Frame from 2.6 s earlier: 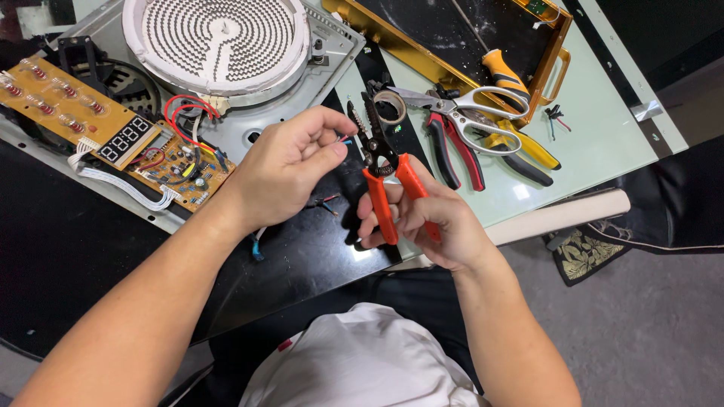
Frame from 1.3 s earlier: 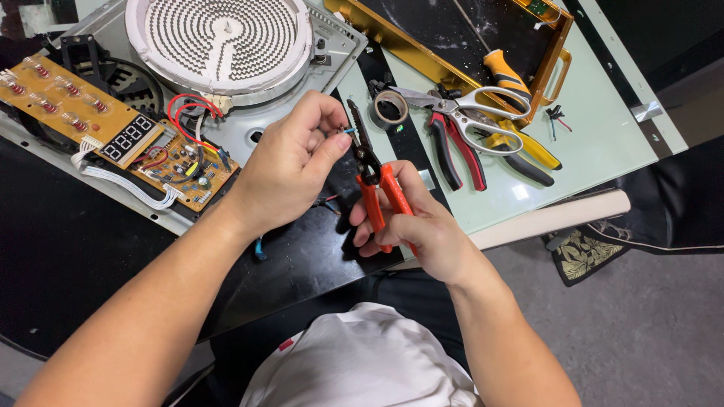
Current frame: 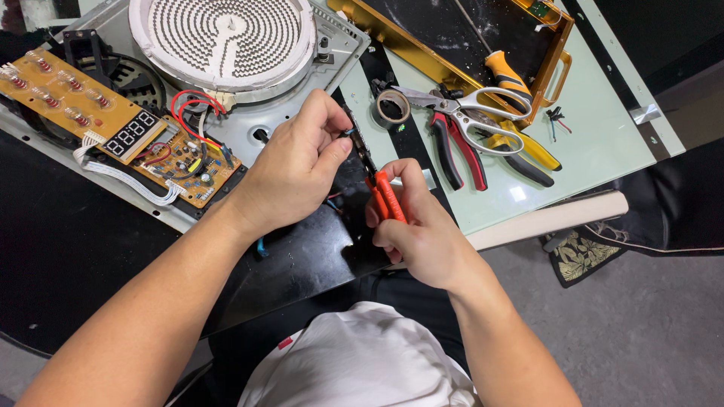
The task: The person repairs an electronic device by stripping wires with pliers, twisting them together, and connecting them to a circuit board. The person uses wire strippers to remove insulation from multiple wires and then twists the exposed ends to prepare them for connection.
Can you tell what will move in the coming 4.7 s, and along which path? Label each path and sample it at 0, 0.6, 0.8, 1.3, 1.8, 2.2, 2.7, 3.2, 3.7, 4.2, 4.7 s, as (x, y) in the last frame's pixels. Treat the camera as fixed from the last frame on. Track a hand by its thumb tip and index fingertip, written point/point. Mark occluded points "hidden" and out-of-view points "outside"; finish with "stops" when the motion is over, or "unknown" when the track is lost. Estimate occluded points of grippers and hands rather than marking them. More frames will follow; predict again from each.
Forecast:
orange-handled wire strippers: (377, 179) (377, 179) (377, 180) (379, 176) (399, 160) (400, 152) (389, 189) stops
black power cord with stripped ends: (345, 133) (345, 134) (346, 135) (343, 130) (334, 129) (346, 147) (356, 146) (355, 144) (340, 145) (335, 151) (201, 123)
left hand: (347, 142)/(339, 127) (350, 141)/(339, 126) (348, 141)/(338, 127) (343, 133)/(336, 126) (341, 138)/(342, 113) (351, 159)/(347, 140) (350, 144)/(358, 143) (351, 141)/(347, 150) (337, 126)/(337, 141) (342, 179)/(325, 142) (234, 135)/(232, 112)
right hand: (380, 236)/(381, 186) (380, 230)/(386, 184) (383, 226)/(388, 183) (378, 230)/(382, 181) (390, 204)/(408, 155) (388, 169)/(405, 145) (354, 166)/(362, 145) (351, 162)/(358, 148) (340, 159)/(350, 158) (353, 147)/(355, 108) (304, 149)/(277, 111)

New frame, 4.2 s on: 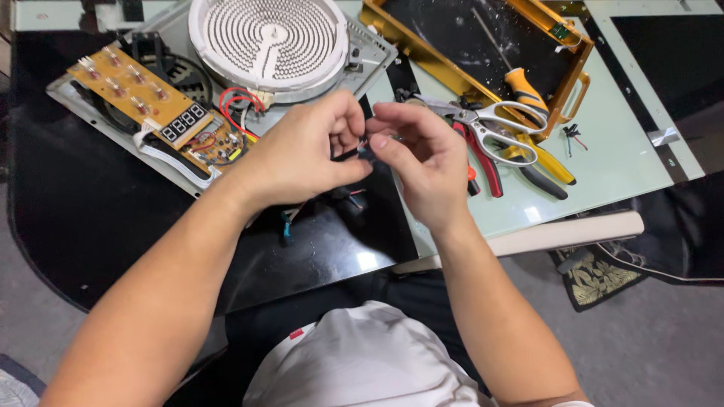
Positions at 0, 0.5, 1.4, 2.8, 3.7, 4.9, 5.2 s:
black power cord with stripped ends: (361, 147) (257, 117) (247, 167) (290, 166) (288, 173) stops
left hand: (366, 171)/(352, 139) (281, 128)/(280, 109) (255, 172)/(245, 165) (294, 179)/(290, 161) (294, 183)/(299, 165) stops
right hand: (376, 144)/(380, 111) (335, 145)/(314, 111) (257, 154)/(250, 154) (314, 156)/(302, 150) (311, 189)/(308, 153) (308, 186)/(297, 157) (308, 188)/(301, 153)

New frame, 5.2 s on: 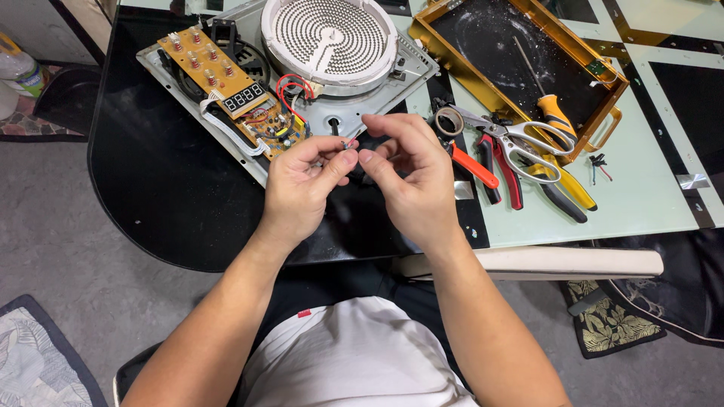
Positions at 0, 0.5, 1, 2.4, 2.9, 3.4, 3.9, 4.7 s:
black power cord with stripped ends: (347, 147) (348, 144) (346, 144) (331, 137) (335, 150) (343, 146) stops
short cable with blue terminals: (349, 180) (349, 180) (349, 180) (349, 180) (370, 172) (430, 126) (409, 87) (351, 81)
left hand: (351, 156)/(355, 144) (348, 155)/(353, 144) (348, 154)/(353, 144) (337, 146)/(340, 132) (350, 163)/(348, 139) (331, 166)/(293, 119) (384, 144)/(362, 116) (350, 114)/(346, 122)
right hand: (361, 157)/(362, 125) (361, 161)/(362, 131) (361, 159)/(365, 133) (346, 195)/(350, 176) (393, 183)/(390, 166) (448, 161)/(449, 160) (373, 130)/(370, 125) (349, 155)/(348, 147)

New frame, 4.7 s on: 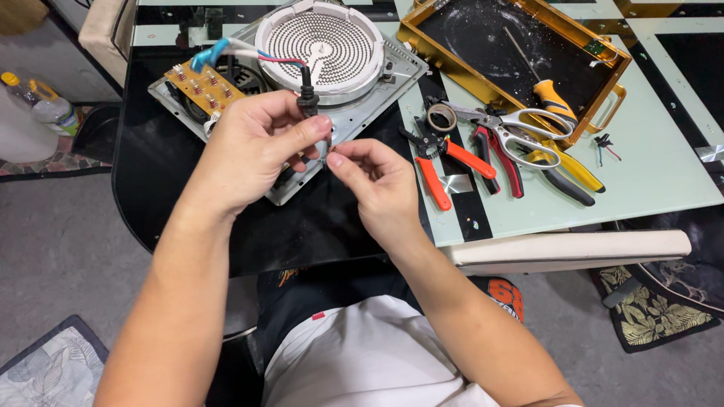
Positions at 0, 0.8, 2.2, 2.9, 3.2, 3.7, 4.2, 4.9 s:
short cable with blue terminals: (307, 90) (294, 84) (305, 83) (281, 75) (272, 102) (257, 100) (260, 111) (266, 120)
left hand: (325, 121)/(324, 129) (316, 109)/(319, 117) (325, 112)/(326, 117) (306, 92)/(309, 101) (294, 112)/(303, 123) (274, 105)/(292, 115) (290, 121)/(301, 128) (296, 135)/(300, 140)
right hand: (335, 160)/(335, 153) (327, 148)/(333, 136) (325, 151)/(333, 139) (332, 141)/(343, 127) (337, 134)/(344, 119) (324, 142)/(331, 124) (304, 155)/(319, 131) (307, 159)/(323, 130)

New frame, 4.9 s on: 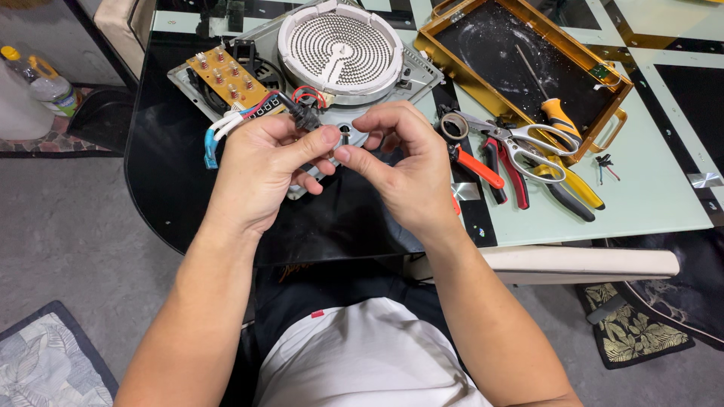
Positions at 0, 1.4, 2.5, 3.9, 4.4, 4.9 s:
black power cord with stripped ends: (344, 140) (346, 148) (386, 169) (375, 153) stops
short cable with blue terminals: (302, 113) (309, 115) (352, 139) (325, 122) stops
left hand: (330, 131)/(331, 136) (341, 127)/(344, 130) (377, 157)/(378, 157) (353, 130)/(360, 135) stops
right hand: (338, 155)/(357, 127) (371, 136)/(381, 126) (409, 160)/(406, 165) (379, 159)/(378, 137) stops

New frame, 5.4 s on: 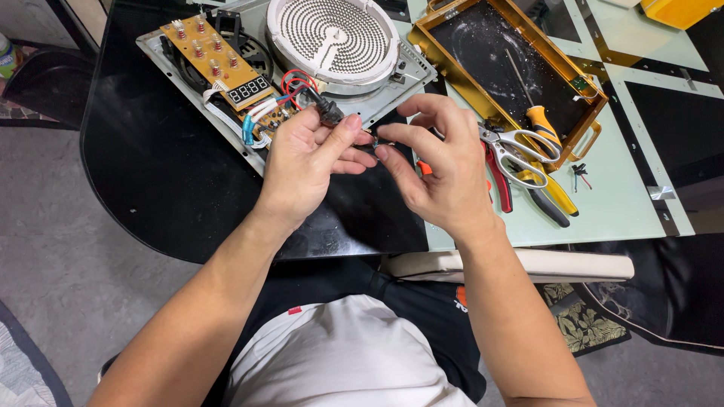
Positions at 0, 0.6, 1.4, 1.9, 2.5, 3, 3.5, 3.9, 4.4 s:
short cable with blue terminals: (325, 109) (324, 108) (324, 106) (328, 108) (341, 100) (358, 85) (361, 84) (366, 86) (374, 88)
left hand: (352, 120)/(359, 123) (352, 119)/(358, 123) (351, 119)/(353, 126) (354, 122)/(357, 131) (368, 113)/(361, 132) (377, 107)/(367, 122) (375, 106)/(368, 121) (378, 109)/(375, 121) (388, 116)/(383, 128)
right hand: (378, 153)/(383, 132) (379, 154)/(383, 135) (368, 146)/(375, 132) (366, 149)/(374, 135) (370, 151)/(386, 143) (374, 151)/(391, 147) (373, 149)/(390, 145) (373, 148)/(389, 145) (378, 148)/(396, 147)

